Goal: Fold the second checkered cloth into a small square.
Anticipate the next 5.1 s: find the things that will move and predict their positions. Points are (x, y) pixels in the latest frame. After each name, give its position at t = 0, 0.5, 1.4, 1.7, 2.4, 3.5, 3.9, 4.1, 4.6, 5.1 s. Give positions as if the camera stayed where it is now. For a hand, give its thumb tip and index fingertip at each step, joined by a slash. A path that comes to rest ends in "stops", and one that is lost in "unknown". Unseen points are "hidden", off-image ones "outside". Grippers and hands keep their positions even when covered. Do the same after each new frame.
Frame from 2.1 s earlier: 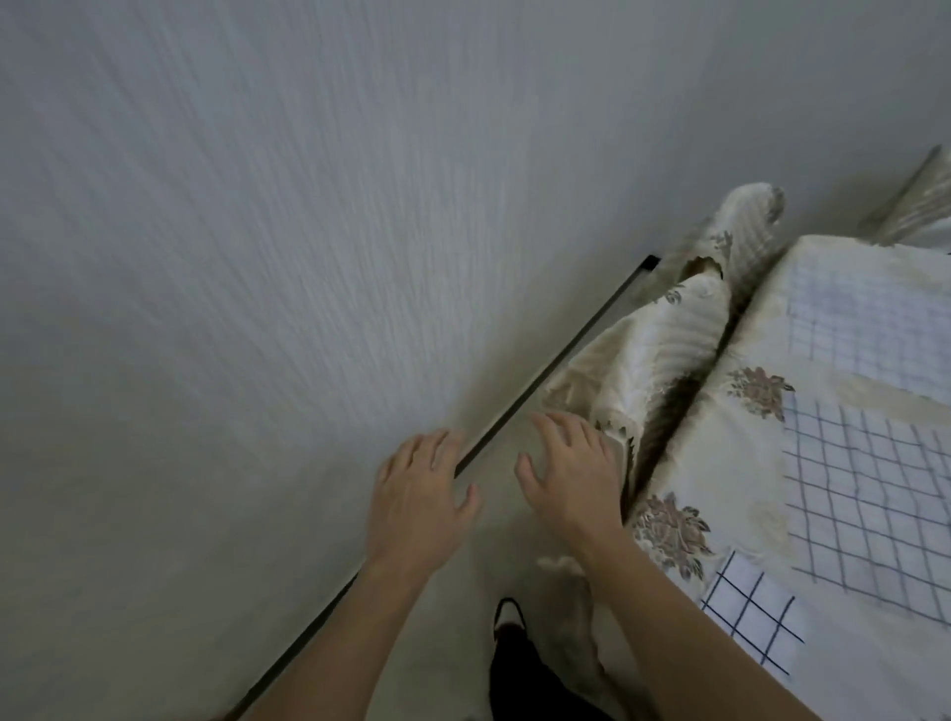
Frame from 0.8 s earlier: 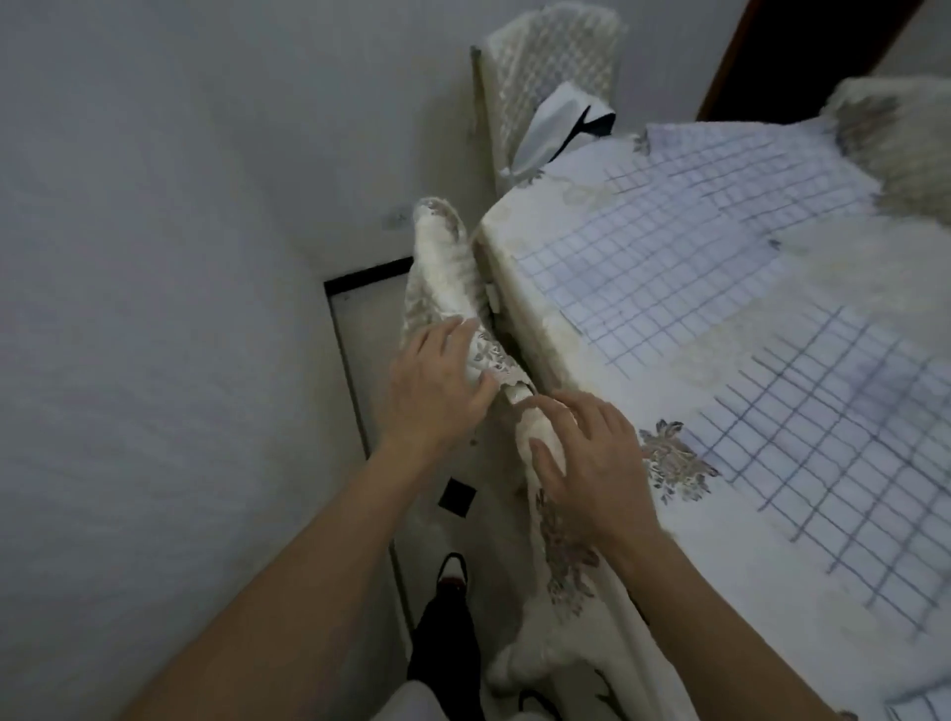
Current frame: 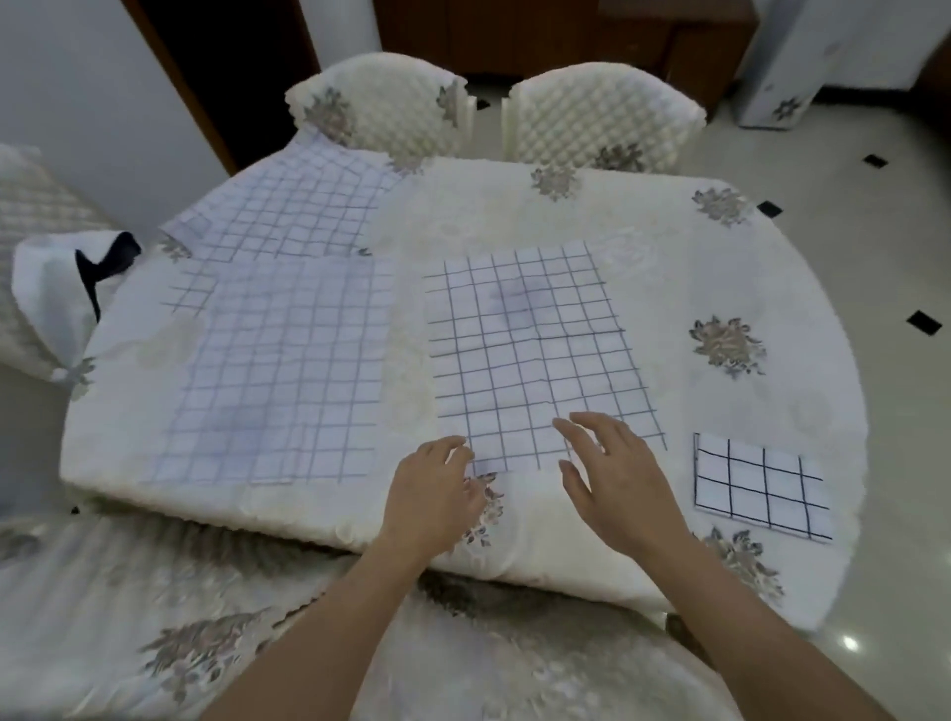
white checkered cloth: (532, 354) (532, 354) (532, 346) (526, 362) (518, 432) (516, 429) (520, 408) stops
left hand: (475, 500)/(464, 470) (511, 471)/(516, 431) (492, 464)/(508, 444) (477, 474)/(491, 463) (430, 541)/(456, 525) (465, 341)/(474, 329) (479, 365)/(481, 338) (487, 428)/(489, 391) (480, 461)/(483, 417) (492, 469)/(495, 460)
right hand: (569, 465)/(563, 426) (565, 458)/(562, 419) (556, 469)/(559, 426) (581, 475)/(565, 447) (573, 570)/(557, 550) (571, 349)/(563, 330) (569, 363)/(577, 339) (528, 419)/(549, 386) (529, 453)/(552, 409) (529, 476)/(526, 458)

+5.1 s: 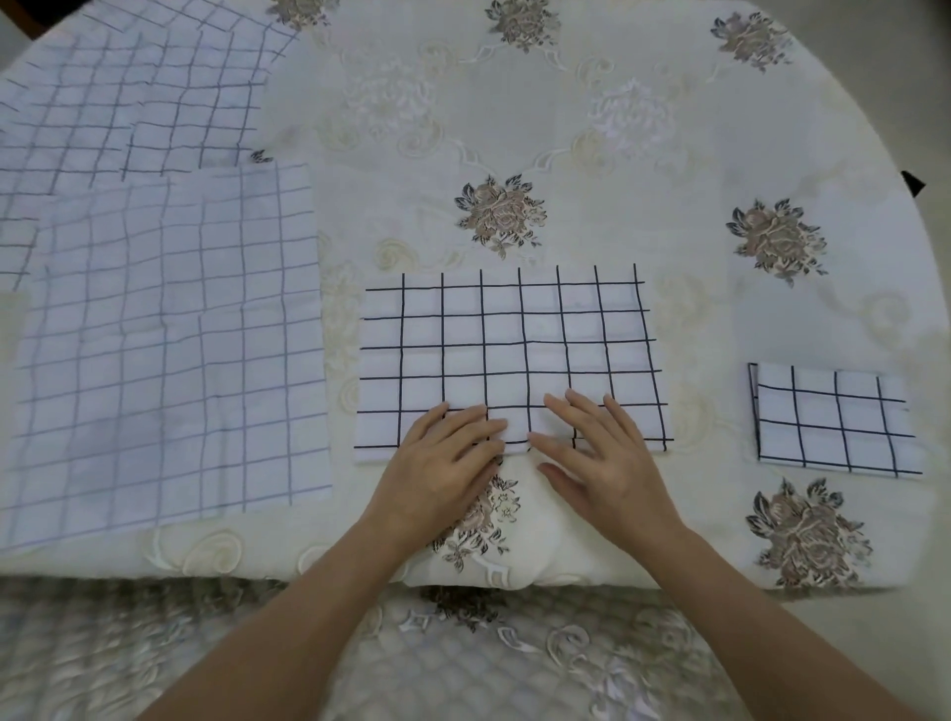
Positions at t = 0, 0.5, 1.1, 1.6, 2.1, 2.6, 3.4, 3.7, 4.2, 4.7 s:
white checkered cloth: (508, 361) (509, 361) (514, 372) (510, 380) (510, 377) (509, 386) (510, 389) (511, 390) stops
left hand: (495, 457)/(497, 442) (488, 449)/(491, 443) (476, 465)/(479, 456) (489, 369)/(483, 323) (474, 404)/(461, 346) (458, 435)/(437, 372) (495, 403)/(468, 335) (458, 408)/(435, 346) (478, 458)/(452, 391) (479, 456)/(455, 383)
right hand: (545, 457)/(537, 434) (542, 453)/(538, 435) (584, 459)/(576, 452) (529, 377)/(539, 325) (536, 379)/(563, 323) (557, 419)/(585, 356) (523, 397)/(550, 332) (549, 388)/(573, 328) (536, 428)/(563, 361) (562, 427)/(585, 355)

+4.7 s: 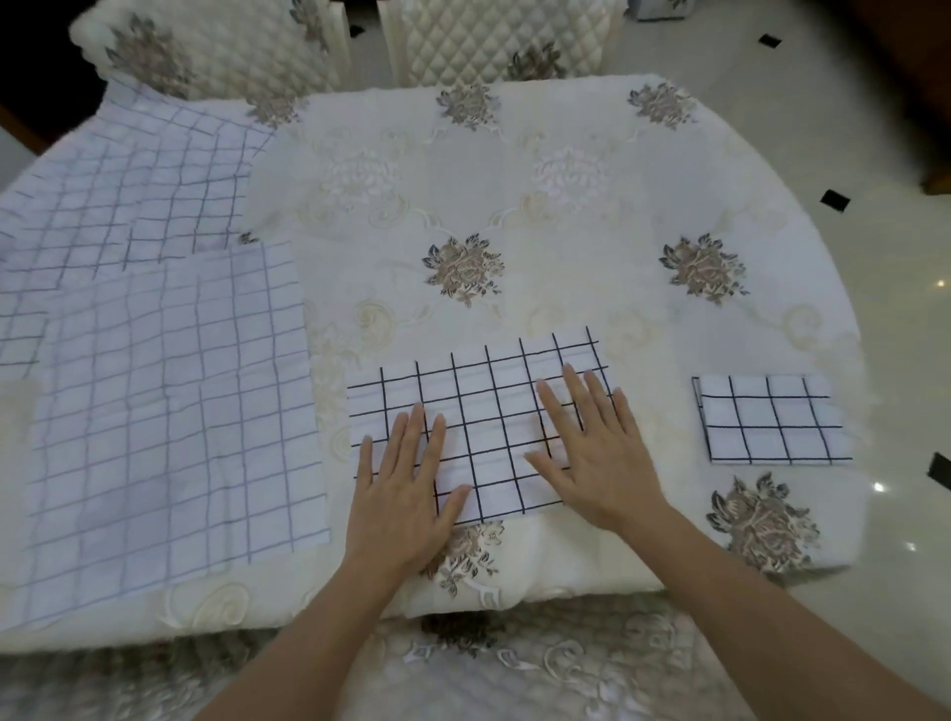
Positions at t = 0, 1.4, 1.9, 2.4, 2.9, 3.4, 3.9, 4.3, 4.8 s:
white checkered cloth: (487, 428) (515, 445) (563, 424) (477, 442) (491, 437) (485, 433) (467, 420) (472, 440) (480, 446)
left hand: (462, 485)/(435, 421) (596, 395)/(622, 394) (666, 354)/(651, 354) (499, 355)/(506, 368) (401, 412)/(443, 406) (434, 420)/(448, 389) (485, 484)/(467, 424) (485, 448)/(461, 389) (472, 414)/(435, 366)
right hand: (532, 451)/(546, 384) (621, 403)/(629, 405) (669, 371)/(675, 368) (543, 485)/(541, 480) (419, 519)/(434, 478) (446, 483)/(455, 455) (478, 463)/(505, 413) (484, 418)/(510, 370) (473, 402)/(497, 348)

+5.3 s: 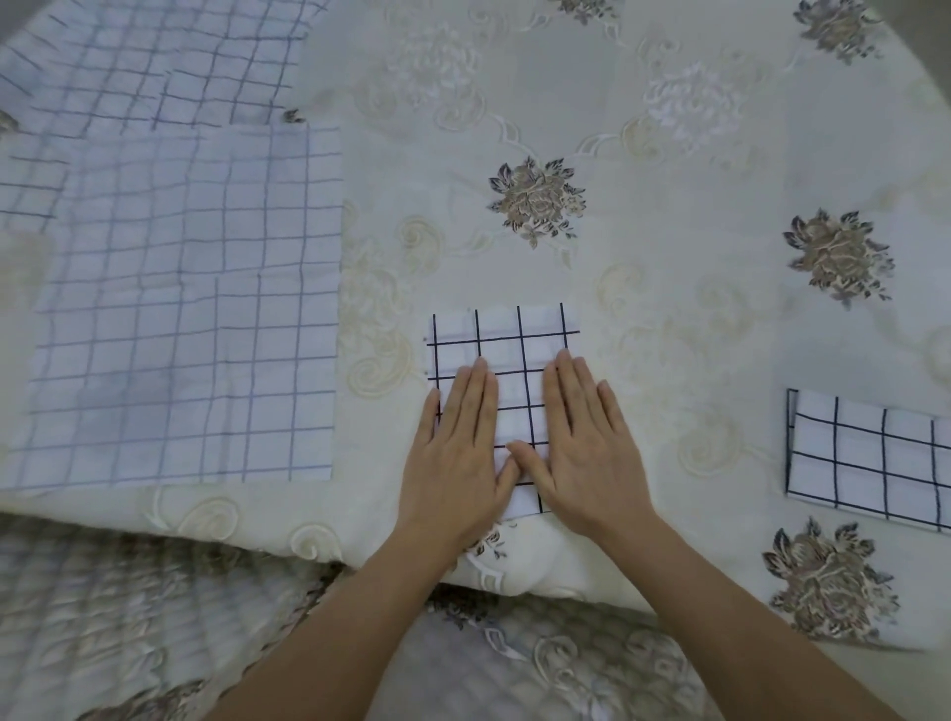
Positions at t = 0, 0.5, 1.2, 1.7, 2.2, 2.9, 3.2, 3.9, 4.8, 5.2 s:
white checkered cloth: (514, 409) (512, 408) (508, 410) (504, 409) (498, 373) (495, 405) (494, 413) (492, 410) (493, 413) (483, 410)
left hand: (515, 448)/(484, 378) (507, 436)/(466, 368) (477, 352)/(470, 315) (485, 343)/(477, 322) (504, 280)/(502, 280) (459, 444)/(481, 422) (462, 462)/(478, 436) (483, 416)/(478, 354) (467, 420)/(443, 345) (447, 414)/(395, 369)
right hand: (516, 438)/(557, 370) (525, 429)/(566, 359) (542, 344)/(533, 307) (520, 326)/(525, 305) (538, 272)/(544, 270) (544, 468)/(524, 414) (522, 473)/(526, 425) (490, 419)/(517, 365) (519, 443)/(556, 376) (517, 437)/(550, 377)

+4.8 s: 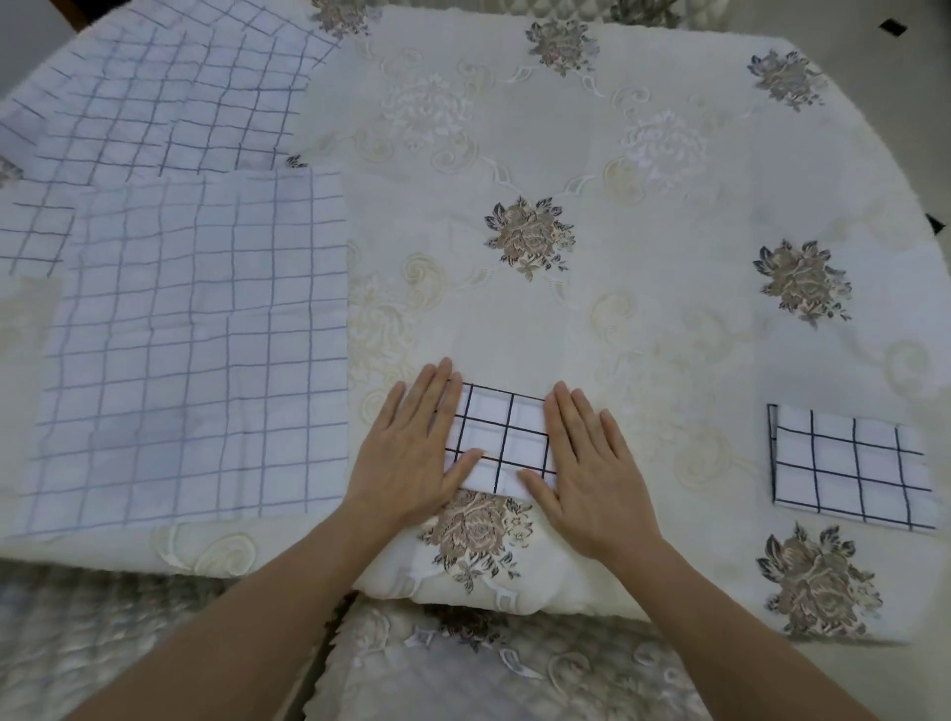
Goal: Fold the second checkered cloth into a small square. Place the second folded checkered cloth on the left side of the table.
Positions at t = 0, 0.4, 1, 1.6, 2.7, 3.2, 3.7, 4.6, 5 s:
white checkered cloth: (501, 439) (496, 439) (496, 452) (514, 475) (776, 517) outside outside outside outside
left hand: (476, 446)/(450, 376) (459, 442)/(407, 400) (463, 463)/(479, 515) (460, 474)/(468, 485) (668, 447)/(667, 509) outside outside outside outside
right hand: (527, 465)/(558, 400) (525, 460)/(551, 401) (504, 394)/(516, 388) (522, 428)/(529, 426) (805, 467)/(804, 510) outside outside outside outside

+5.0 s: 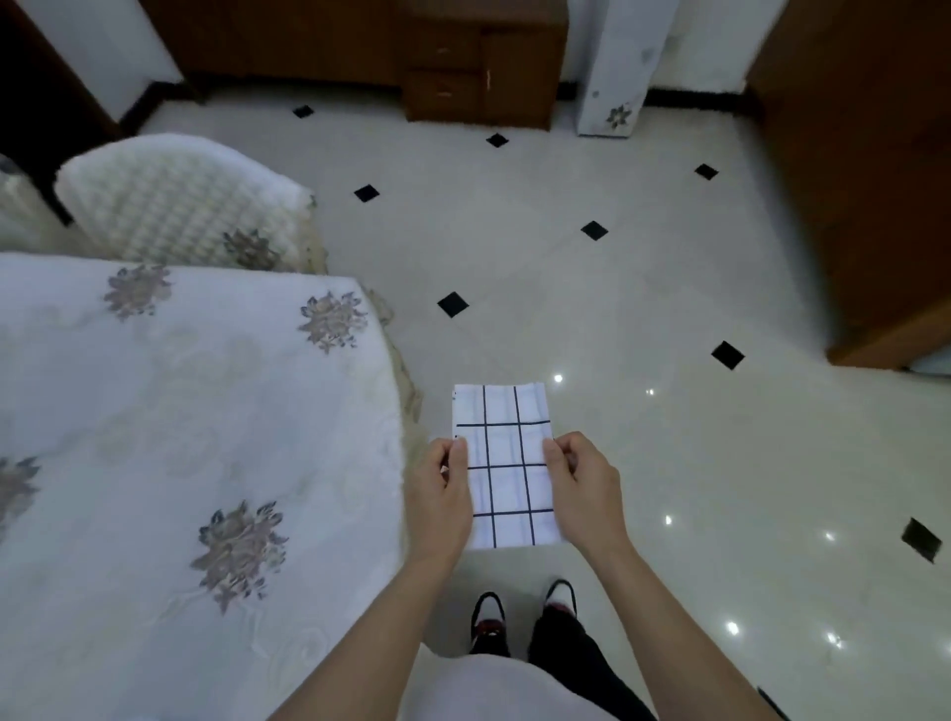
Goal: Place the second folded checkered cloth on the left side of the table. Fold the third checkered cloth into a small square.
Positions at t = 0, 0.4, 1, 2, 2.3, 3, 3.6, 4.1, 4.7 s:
white checkered cloth: (505, 465) (300, 457) (176, 625) (165, 605) (165, 605) (165, 605) (165, 605) hidden hidden
left hand: (460, 441)/(470, 472) (261, 476)/(280, 482) (170, 674)/(179, 670) (80, 637)/(29, 653) (31, 561)/outside (64, 513)/(0, 515) (313, 299)/(281, 277) (416, 167)/(389, 153) (368, 76)/(342, 70)
right hand: (549, 445)/(547, 467) (338, 421)/(352, 436) (199, 571)/(216, 569) (129, 540)/(126, 526) (74, 509)/(19, 479) (93, 466)/(72, 428) (357, 284)/(355, 257) (436, 151)/(434, 140) (387, 71)/(382, 67)

